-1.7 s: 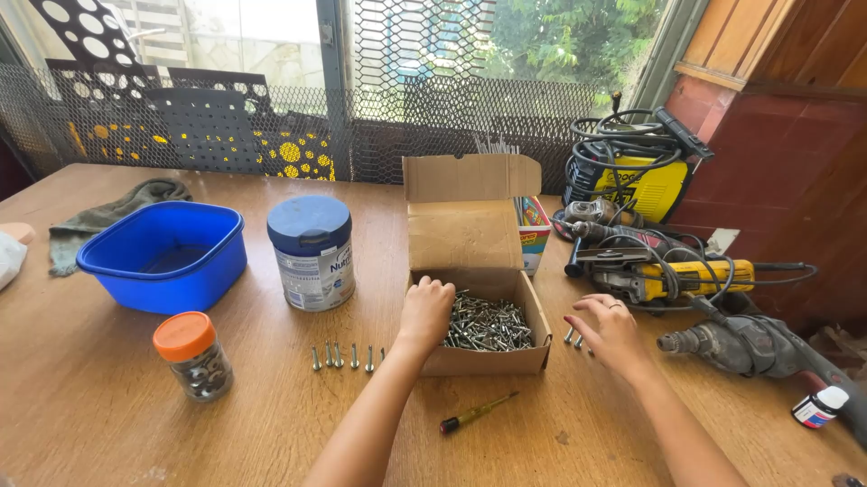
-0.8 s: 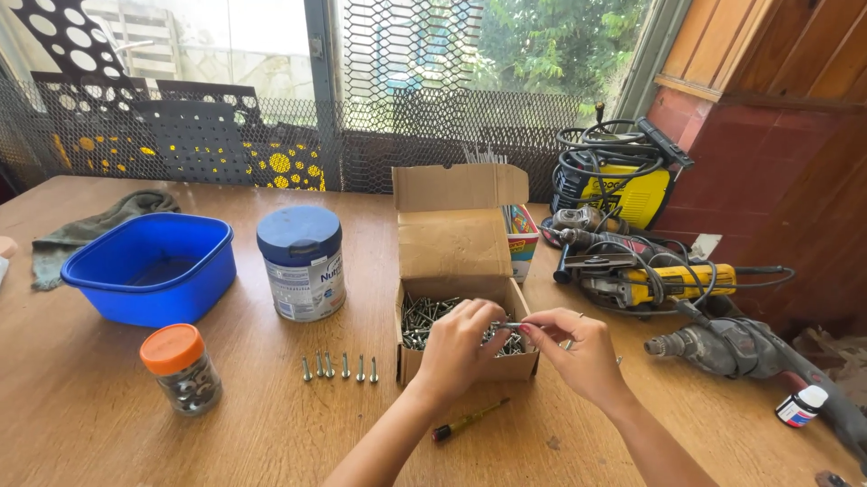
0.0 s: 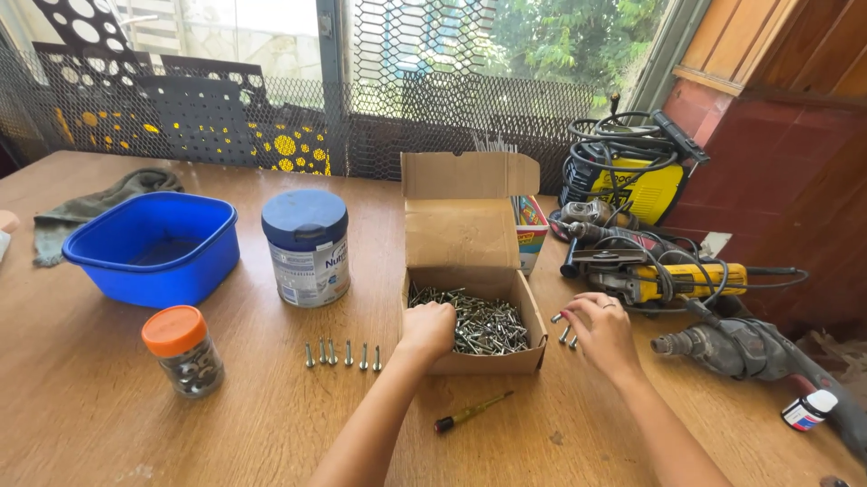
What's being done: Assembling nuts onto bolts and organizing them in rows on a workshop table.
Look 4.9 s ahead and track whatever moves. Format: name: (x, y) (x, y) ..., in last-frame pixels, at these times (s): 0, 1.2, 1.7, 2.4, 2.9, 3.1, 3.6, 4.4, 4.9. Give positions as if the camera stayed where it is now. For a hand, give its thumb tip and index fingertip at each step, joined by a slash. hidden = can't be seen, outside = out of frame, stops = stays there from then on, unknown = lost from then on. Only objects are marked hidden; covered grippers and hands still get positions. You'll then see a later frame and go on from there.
silver bolt with nut: hidden (464, 300) (532, 327) (635, 318) (638, 371) stops
left hand: (443, 331)/(443, 337) (462, 309)/(467, 274) (520, 322)/(525, 288) (457, 327)/(462, 327) (442, 328)/(444, 313) (436, 338)/(439, 330) (432, 339)/(431, 332) (436, 322)/(440, 319) (535, 326)/(539, 302)
right hand: (565, 310)/(567, 310) (566, 291)/(564, 273) (538, 335)/(526, 326) (640, 314)/(631, 311) (642, 363)/(630, 360) (641, 366)/(628, 364) (636, 370)/(625, 367) (644, 328)/(649, 314) (541, 350)/(533, 330)

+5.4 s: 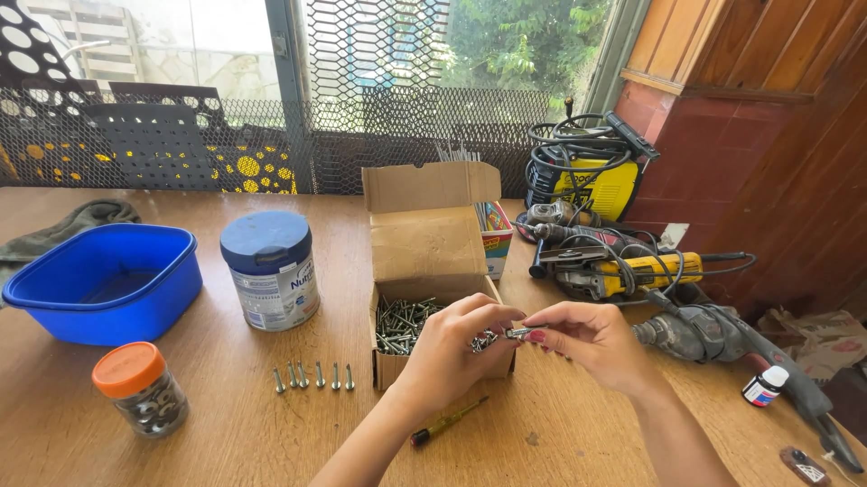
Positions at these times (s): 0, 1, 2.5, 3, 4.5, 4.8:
silver bolt with nut: (520, 333) (619, 376) stops
left hand: (517, 339)/(521, 323) (445, 371)/(441, 366) (470, 286)/(500, 334) (494, 324)/(506, 315) (85, 326)/(120, 298) (143, 307)/(180, 283)
right hand: (535, 337)/(525, 325) (630, 378)/(618, 373) (488, 373)/(476, 359) (510, 354)/(482, 359) (301, 351)/(311, 349) (315, 337)/(322, 333)

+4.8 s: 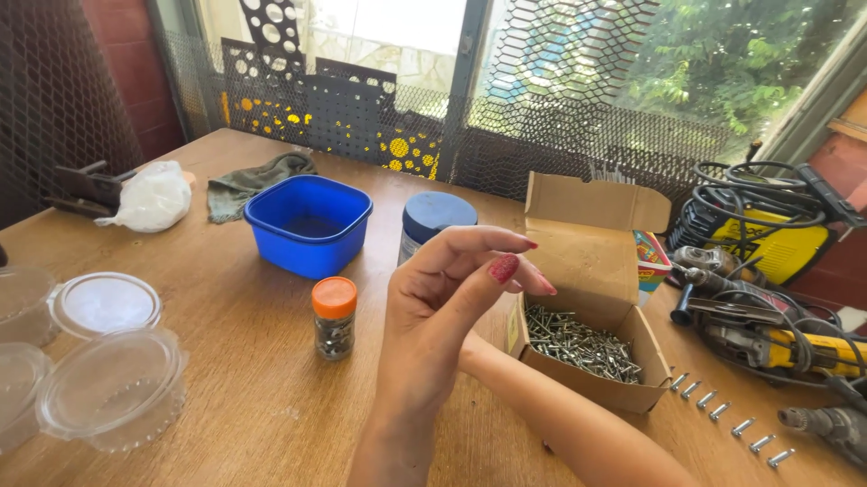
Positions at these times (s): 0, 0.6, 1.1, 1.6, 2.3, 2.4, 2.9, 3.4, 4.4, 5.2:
silver bolt with nut: hidden hidden hidden hidden hidden hidden hidden hidden (529, 342) (423, 314)
left hand: (508, 260)/(528, 247) (592, 282)/(597, 271) (427, 304)/(428, 300) (404, 355)/(396, 329) (408, 344)/(407, 339) (406, 353)/(409, 349) (409, 354)/(410, 344) (412, 359)/(414, 342) (508, 364)/(508, 341) (432, 328)/(430, 313)
right hand: (472, 319)/(476, 317) (546, 300)/(555, 307) (533, 310)/(525, 301) (582, 340)/(575, 332) (567, 329)/(562, 328) (552, 331)/(550, 332) (536, 337)/(534, 333) (530, 338)/(530, 331) (541, 352)/(534, 336) (570, 327)/(569, 309)

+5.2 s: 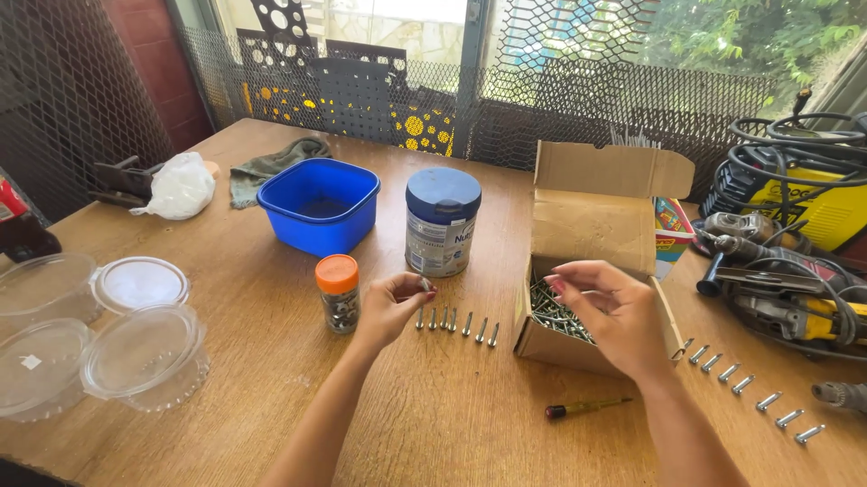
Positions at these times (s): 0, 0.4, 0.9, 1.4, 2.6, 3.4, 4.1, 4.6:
silver bolt with nut: (427, 284) (405, 313) (401, 317) (407, 322) hidden hidden hidden hidden
silver bolt with nut: hidden hidden hidden hidden (459, 307) (406, 332) stops
left hand: (435, 296)/(433, 283) (407, 322)/(405, 314) (405, 333)/(399, 313) (408, 335)/(408, 318) (464, 319)/(461, 301) (406, 336)/(408, 328) stops
right hand: (558, 290)/(558, 272) (608, 266)/(610, 254) (572, 298)/(569, 289) (558, 302)/(561, 299) (466, 333)/(462, 318) (559, 295)/(559, 287) (561, 315)/(555, 309) (582, 311)/(574, 303)

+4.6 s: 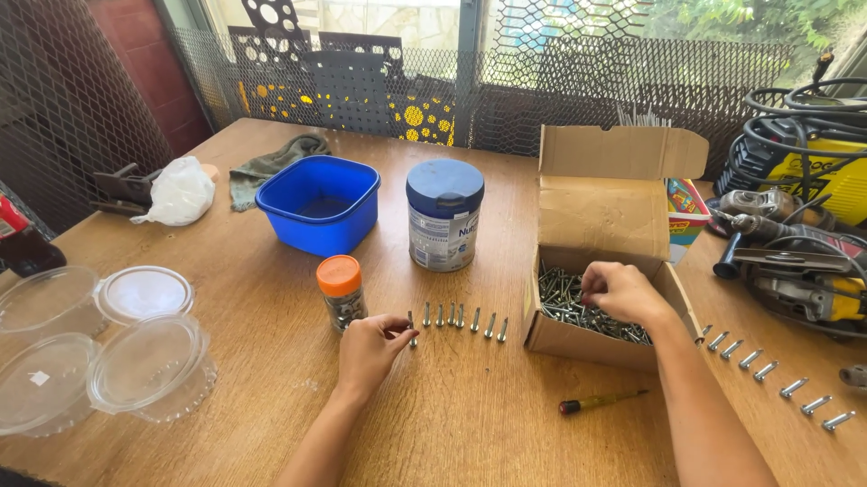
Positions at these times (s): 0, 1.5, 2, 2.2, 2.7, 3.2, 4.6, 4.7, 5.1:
silver bolt with nut: (585, 303) (471, 338) (477, 350) (523, 364) outside (856, 437) stops
left hand: (412, 334)/(411, 325) (471, 356)/(479, 355) (472, 363)/(479, 359) (481, 378)/(481, 370) (497, 417)/(498, 411) (488, 410)/(489, 404) (440, 330)/(442, 329) (423, 321)/(427, 314) (432, 324)/(437, 318)
right hand: (591, 301)/(582, 293) (497, 319)/(473, 310) (480, 348)/(474, 335) (526, 359)/(529, 351) outside (857, 434)/outside (581, 281)/(573, 287) (579, 279)/(572, 283) (561, 266)/(559, 245)

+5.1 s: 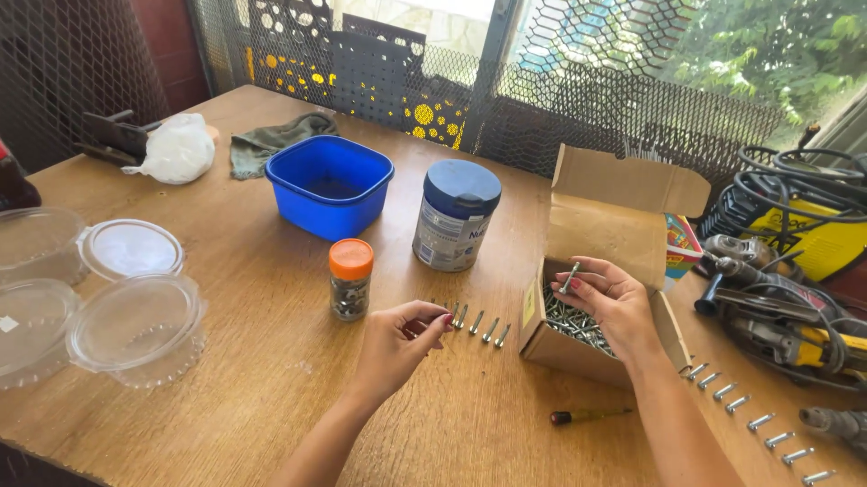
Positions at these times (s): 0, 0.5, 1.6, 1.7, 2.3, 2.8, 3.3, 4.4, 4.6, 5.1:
silver bolt with nut: (569, 277) (578, 309) (680, 373) (680, 373) hidden hidden hidden hidden hidden hidden
silver bolt with nut: hidden hidden hidden hidden hidden hidden (563, 279) (443, 332) (426, 332) (427, 333)
left hand: (447, 320)/(451, 315) (451, 327)/(454, 323) (459, 353)/(463, 349) (459, 354)/(464, 349) (460, 347)/(462, 345) (455, 334)/(458, 332) (449, 327)/(452, 325) (416, 294)/(414, 283) stops
right hand: (573, 281)/(572, 261) (583, 311)/(583, 287) (680, 375)/(679, 366) (681, 378)/(680, 368) (569, 314)/(569, 303) (559, 312)/(562, 313) (581, 281)/(580, 282) (452, 327)/(446, 315) (433, 326)/(425, 317) (432, 326)/(425, 316)

